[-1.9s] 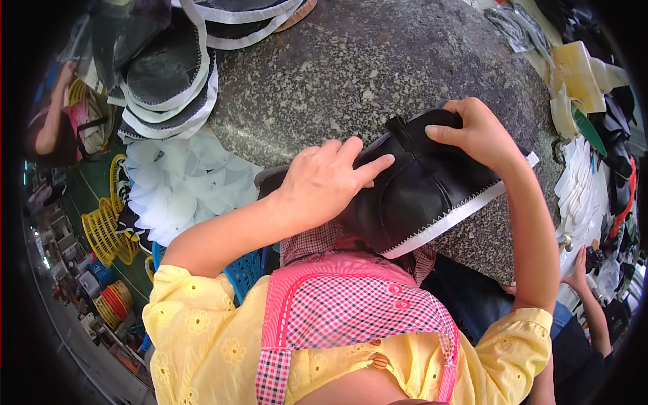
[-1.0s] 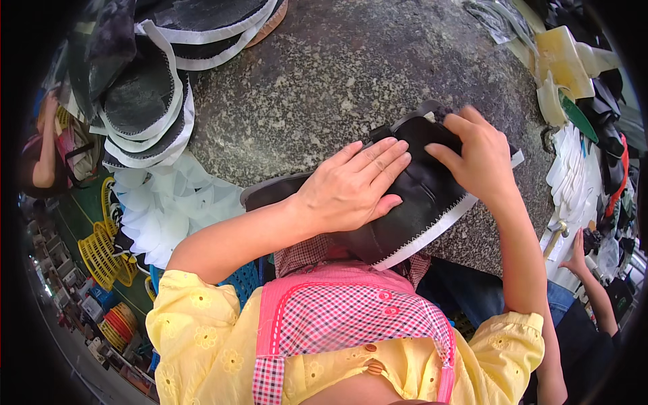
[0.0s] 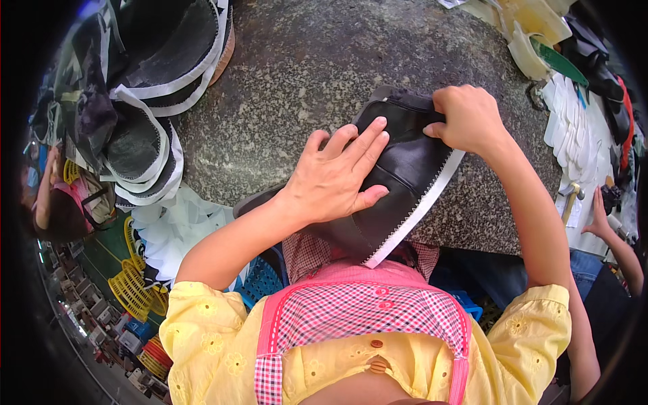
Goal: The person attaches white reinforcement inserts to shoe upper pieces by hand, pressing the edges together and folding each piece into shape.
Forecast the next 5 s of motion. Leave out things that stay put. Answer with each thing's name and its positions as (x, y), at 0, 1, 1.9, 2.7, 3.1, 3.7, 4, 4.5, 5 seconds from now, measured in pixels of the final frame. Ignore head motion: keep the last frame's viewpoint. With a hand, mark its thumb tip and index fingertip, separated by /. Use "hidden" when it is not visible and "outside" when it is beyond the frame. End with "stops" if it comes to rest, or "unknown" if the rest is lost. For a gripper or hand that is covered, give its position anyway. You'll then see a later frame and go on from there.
black shoe upper with white trim and fur lining: (395, 182) (370, 274) (315, 282) (314, 312) (327, 322) (324, 309) (294, 317) (305, 322) (306, 294)
left hand: (375, 189)/(381, 138) (421, 287)/(389, 237) (372, 297)/(326, 250) (350, 333)/(317, 311) (364, 343)/(334, 333) (318, 301)/(312, 284) (285, 321)/(266, 283) (288, 269)/(280, 269) (308, 223)/(315, 227)
right hand: (433, 130)/(446, 117) (482, 148)/(480, 137) (335, 272)/(377, 195) (375, 317)/(384, 249) (363, 332)/(361, 285) (353, 292)/(359, 275) (311, 300)/(317, 278) (323, 311)/(331, 305) (328, 277)/(335, 261)

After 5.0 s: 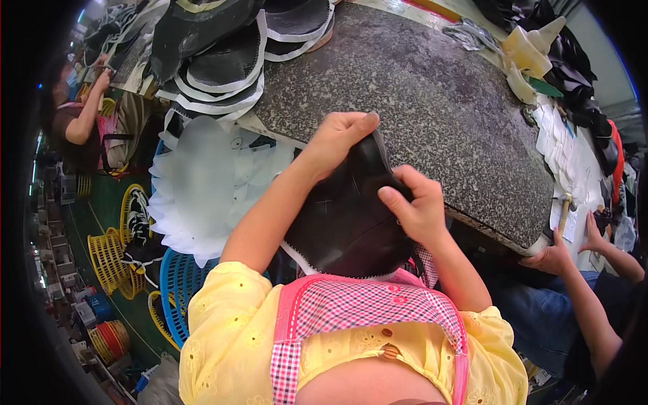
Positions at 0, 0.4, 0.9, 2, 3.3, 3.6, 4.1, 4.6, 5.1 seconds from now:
black shoe upper with white trim and fur lining: (349, 213) (344, 229) (429, 235) (390, 206) (523, 80) (392, 101) (376, 103) (367, 103) (396, 100)
left hand: (381, 125)/(377, 143) (374, 224)/(369, 169) (399, 107)/(412, 183) (376, 110)/(357, 118) (439, 79)/(417, 45) (449, 193)/(468, 159) (426, 180)/(440, 133) (335, 107)/(343, 78) (337, 89)/(335, 80)
right hand: (378, 192)/(385, 181) (379, 202)/(394, 193) (456, 200)/(456, 169) (468, 88)/(447, 98) (539, 112)/(561, 92) (410, 143)/(403, 115) (472, 138)/(478, 132) (380, 122)/(385, 90) (335, 105)/(342, 78)

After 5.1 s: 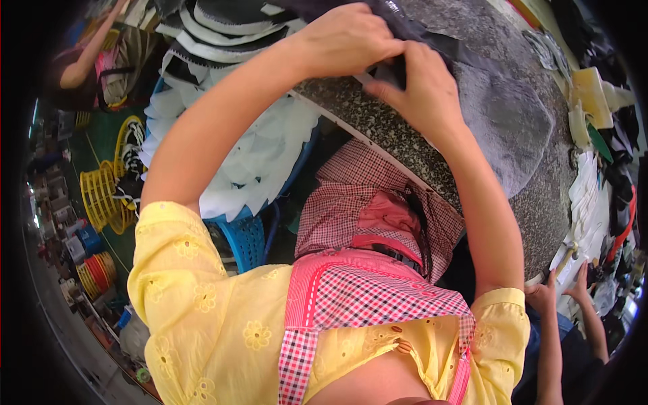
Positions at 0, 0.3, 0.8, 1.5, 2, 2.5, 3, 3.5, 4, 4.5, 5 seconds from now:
black shoe upper with white trim and fur lining: (461, 101) (445, 82) (464, 84) (433, 117) (483, 164) (471, 170) (440, 165) (432, 159) (420, 156) (418, 167) (416, 170)
left hand: (390, 63)/(390, 50) (353, 74)/(378, 61) (380, 69)/(400, 52) (469, 102)/(498, 84) (476, 133)/(484, 119) (467, 138)/(472, 118) (445, 113)/(442, 108) (432, 113)/(425, 108) (422, 120)/(449, 105) (436, 154)/(463, 126) (432, 148)/(455, 107)
right hand: (383, 82)/(400, 50) (380, 104)/(386, 61) (391, 105)/(416, 50) (499, 141)/(514, 126) (504, 166)/(517, 154) (498, 177)/(507, 150) (485, 160)/(492, 144) (480, 160)/(479, 148) (473, 142)/(483, 137) (485, 139)/(506, 136) (475, 159)/(487, 110)

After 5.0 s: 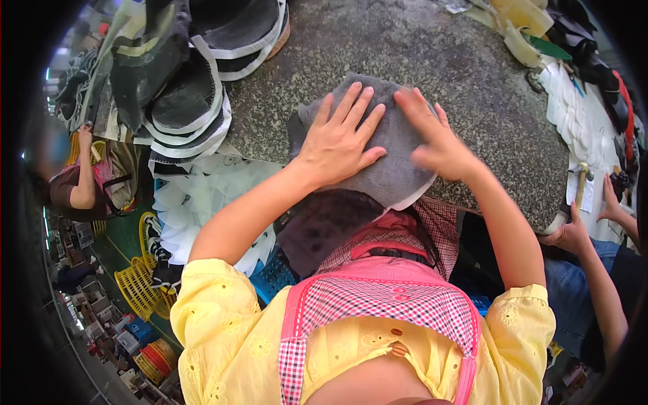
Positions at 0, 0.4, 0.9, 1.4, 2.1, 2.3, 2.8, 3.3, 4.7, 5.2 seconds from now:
black shoe upper with white trim and fur lining: (370, 177) (375, 174) (394, 194) (395, 143) (413, 5) (380, 92) (418, 96) (380, 144) (405, 127) (401, 134)
left hand: (379, 152)/(381, 105) (374, 149)/(341, 141) (383, 177)/(338, 169) (365, 55)/(323, 73) (360, 31)/(343, 2) (323, 52)/(334, 36) (371, 16)/outside (375, 85)/(364, 66) (392, 50)/(393, 64) (375, 53)/(368, 57)
right hand: (417, 142)/(411, 92) (396, 124)/(395, 86) (415, 166)/(419, 141) (504, 91)/(458, 82) (461, 131)/(455, 64) (475, 125)/(494, 76) (510, 136)/(520, 108) (393, 109)/(395, 92) (406, 70)/(411, 57) (397, 78)/(399, 65)

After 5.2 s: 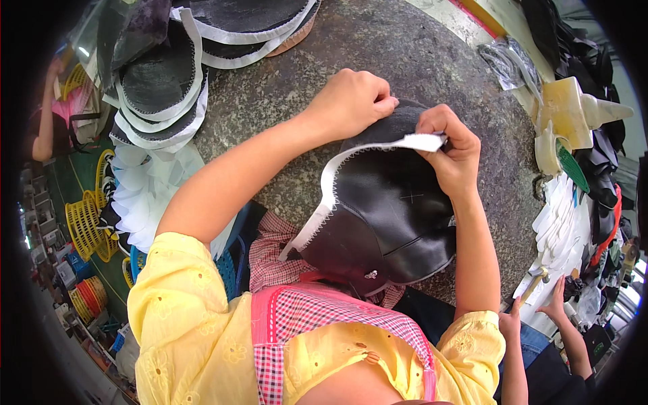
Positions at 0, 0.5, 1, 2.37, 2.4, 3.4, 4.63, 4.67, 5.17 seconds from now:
black shoe upper with white trim and fur lining: (385, 208) (383, 204) (389, 200) (439, 390) (427, 401) hidden hidden hidden hidden
black shoe upper with white trim: hidden hidden hidden hidden hidden hidden outside outside (448, 392)
dark fur lining piece with yellowish tape strip: (127, 35) (127, 35) (127, 35) hidden hidden (94, 62) (122, 58) (124, 59) (123, 80)
left hand: (397, 102)/(387, 100) (371, 193)/(391, 151) (370, 177)/(389, 136) (457, 203)/(466, 208) (457, 217)/(464, 219) (151, 87)/(110, 55) (165, 99)/(158, 72) (163, 102)/(160, 72) (367, 343)/(399, 292)
right hand: (408, 145)/(418, 133) (396, 114)/(409, 106) (446, 68)/(457, 64) outside outside (308, 222)/(293, 177) (557, 64)/(562, 51) (586, 95)/(591, 83) outside/(556, 386)

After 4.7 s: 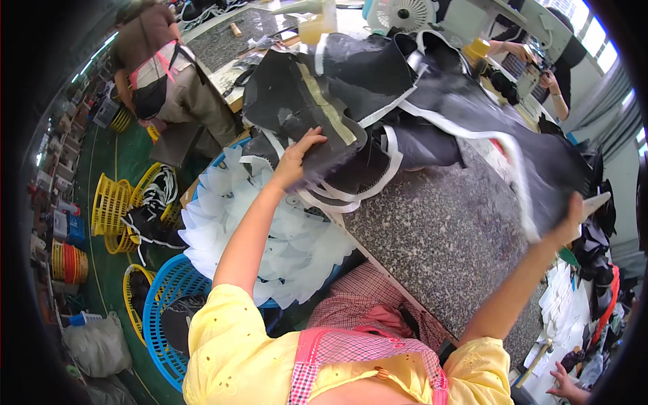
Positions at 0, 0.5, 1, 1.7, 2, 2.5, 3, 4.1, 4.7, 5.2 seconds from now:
black shoe upper with white trim: (516, 152) (520, 324) (463, 269) (449, 283) (449, 283) (454, 283) (449, 284) (430, 288) (432, 288) (437, 286)
dark fur lining piece with yellowish tape strip: (301, 106) (304, 126) stops
left hand: (315, 161)/(325, 138) (463, 333)/(506, 248) (428, 259)/(436, 254) (461, 291)/(484, 279) (481, 276)/(493, 262) (472, 269)/(479, 261) (470, 268)/(468, 266) (464, 289)/(468, 274) (473, 285)/(471, 280) (477, 276)/(475, 272)
right hand: (566, 200)/(569, 191) (565, 309)/(568, 299) (509, 280)/(533, 258) (481, 274)/(483, 271) (481, 279)/(482, 271) (474, 281)/(483, 269) (468, 281)/(472, 270) (473, 286)/(472, 283) (479, 286)/(479, 284) (481, 275)/(483, 278)

